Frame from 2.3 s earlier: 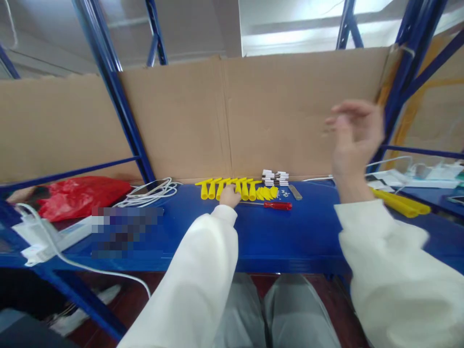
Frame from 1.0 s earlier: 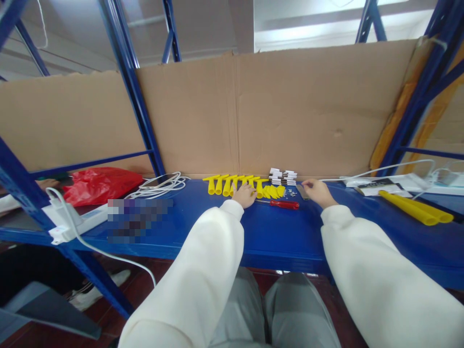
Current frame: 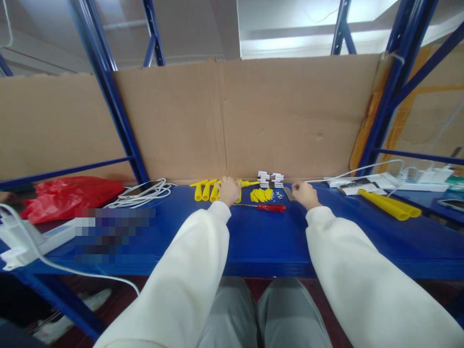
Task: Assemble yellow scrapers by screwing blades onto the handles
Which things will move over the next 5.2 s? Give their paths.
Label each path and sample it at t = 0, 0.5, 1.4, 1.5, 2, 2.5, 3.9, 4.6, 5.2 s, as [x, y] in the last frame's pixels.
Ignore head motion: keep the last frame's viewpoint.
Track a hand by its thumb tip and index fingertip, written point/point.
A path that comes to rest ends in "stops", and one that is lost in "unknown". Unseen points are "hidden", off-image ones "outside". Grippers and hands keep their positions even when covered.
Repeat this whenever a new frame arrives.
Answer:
yellow scraper handle: [241, 185] [254, 182] [249, 195] [249, 195] [247, 198] stops
gray metal scraper blade: [289, 194] [289, 194] [289, 194] [289, 194] [289, 194] [289, 194] [288, 191] [259, 191] [260, 194]
left hand: [238, 181]/[234, 183] [241, 181]/[242, 187] [245, 200]/[251, 189] [246, 200]/[254, 187] [247, 201]/[248, 193] [246, 200]/[246, 191] [249, 202]/[250, 192] [251, 200]/[250, 191] [251, 201]/[248, 188]
right hand: [294, 189]/[289, 189] [286, 171]/[277, 179] [262, 194]/[264, 201] [264, 194]/[263, 200] [290, 193]/[294, 196] [288, 193]/[290, 194] [281, 182]/[278, 184] [262, 197]/[262, 199] [262, 201]/[264, 205]

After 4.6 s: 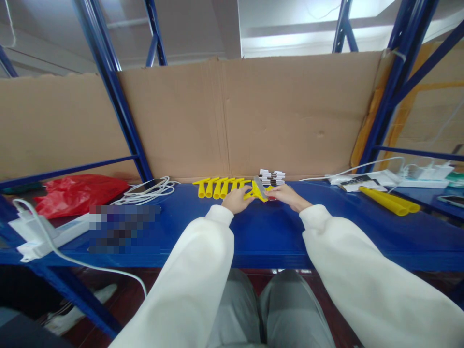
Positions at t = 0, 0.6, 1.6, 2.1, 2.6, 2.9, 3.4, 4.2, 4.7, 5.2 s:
red-handled screwdriver: [273, 198] [273, 198] [273, 198] [273, 198] [273, 198] [276, 200] [282, 199] [288, 200] stops
left hand: [253, 197]/[252, 188] [253, 198]/[250, 186] [254, 199]/[262, 191] [253, 198]/[260, 192] [247, 196]/[252, 190] [246, 196]/[252, 190] [248, 196]/[254, 190] [250, 197]/[256, 191] stops
right hand: [264, 194]/[264, 195] [263, 198]/[265, 202] [257, 196]/[268, 199] [264, 192]/[267, 195] [277, 195]/[272, 194] [281, 197]/[276, 197] [274, 193]/[272, 195] [272, 192]/[273, 190] [278, 184]/[279, 183] [272, 177]/[273, 180]

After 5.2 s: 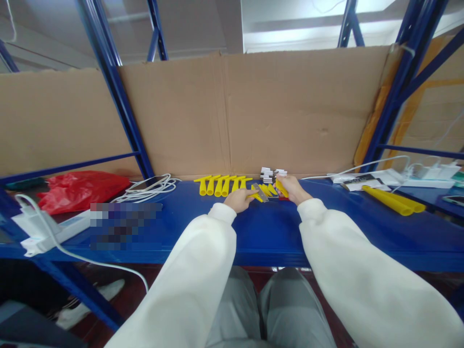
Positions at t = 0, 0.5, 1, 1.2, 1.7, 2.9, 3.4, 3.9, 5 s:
yellow scraper handle: [247, 196] [248, 196] [249, 197] [249, 197] [249, 198] [247, 197] [237, 192] stops
gray metal scraper blade: [261, 192] [262, 194] [265, 198] [265, 198] [267, 199] hidden [255, 181] hidden hidden
small yellow clamping plate: [281, 189] [271, 188] [262, 192] [261, 193] [261, 195] [259, 194] [251, 183] [250, 187] [252, 188]
left hand: [252, 197]/[259, 190] [253, 199]/[258, 186] [255, 200]/[255, 183] [255, 200]/[255, 183] [255, 200]/[261, 193] [253, 199]/[258, 186] [247, 187]/[253, 177] [249, 189]/[253, 181] [251, 192]/[254, 184]
right hand: [274, 175]/[274, 178] [267, 186]/[266, 182] [261, 190]/[263, 191] [260, 190]/[261, 192] [258, 193]/[261, 188] [258, 194]/[264, 195] [286, 187]/[282, 190] [281, 194]/[278, 195] [288, 192]/[283, 194]

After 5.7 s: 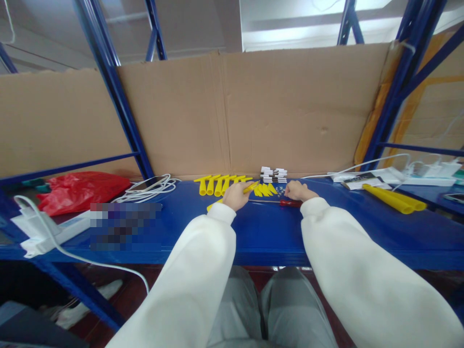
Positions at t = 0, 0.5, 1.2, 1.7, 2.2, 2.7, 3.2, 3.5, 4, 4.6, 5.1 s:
yellow scraper handle: [238, 193] [244, 194] [245, 204] [246, 203] [246, 203] [245, 202] [241, 202] [234, 201] stops
gray metal scraper blade: hidden [248, 168] [252, 182] [253, 181] [253, 179] [250, 178] hidden hidden hidden hidden hidden
small yellow clamping plate: [251, 187] [248, 173] [250, 185] [251, 185] [252, 183] [250, 181] [244, 181] [236, 181] [236, 181] [240, 184] [238, 185]
red-handled screwdriver: [290, 203] [290, 203] [290, 203] [290, 203] [290, 203] [289, 203] [289, 202] [289, 202] [292, 191] [295, 186] [295, 187]
small silver screw: [286, 191] [277, 181] [261, 185] [260, 187] [261, 186] [257, 185] hidden hidden hidden [243, 184] [243, 188]
left hand: [251, 190]/[254, 182] [253, 180]/[254, 181] [258, 192]/[257, 190] [258, 193]/[257, 191] [259, 191]/[257, 190] [256, 190]/[256, 188] [251, 188]/[249, 187] [245, 190]/[241, 186] [243, 190]/[242, 187] [244, 193]/[244, 191] [246, 196]/[244, 192]
right hand: [286, 193]/[284, 196] [277, 181]/[275, 184] [260, 186]/[264, 190] [260, 187]/[262, 190] [257, 186]/[263, 188] [256, 184]/[260, 187] [277, 197]/[282, 199] [283, 207]/[288, 204] [289, 195]/[291, 193] [291, 189]/[293, 188] [293, 191]/[295, 189]

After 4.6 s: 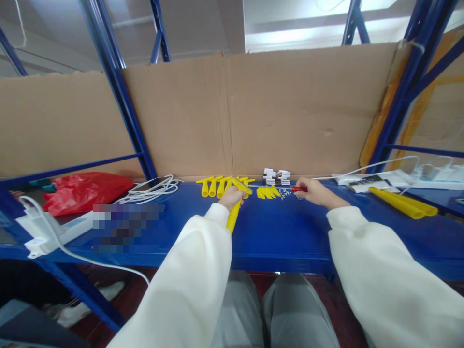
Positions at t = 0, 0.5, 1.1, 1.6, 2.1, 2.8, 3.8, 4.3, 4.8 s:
red-handled screwdriver: [299, 189] [299, 190] [298, 191] [298, 192] [298, 192] [296, 195] [296, 196] stops
small silver screw: [246, 187] [245, 190] [246, 192] [246, 192] [246, 192] [245, 195] stops
right hand: [294, 192]/[297, 190] [296, 194]/[298, 191] [296, 195]/[297, 192] [295, 194]/[297, 192] [294, 195]/[296, 193] [293, 196]/[293, 194] [289, 198]/[291, 198] [289, 199]/[290, 199] [290, 200]/[291, 202]

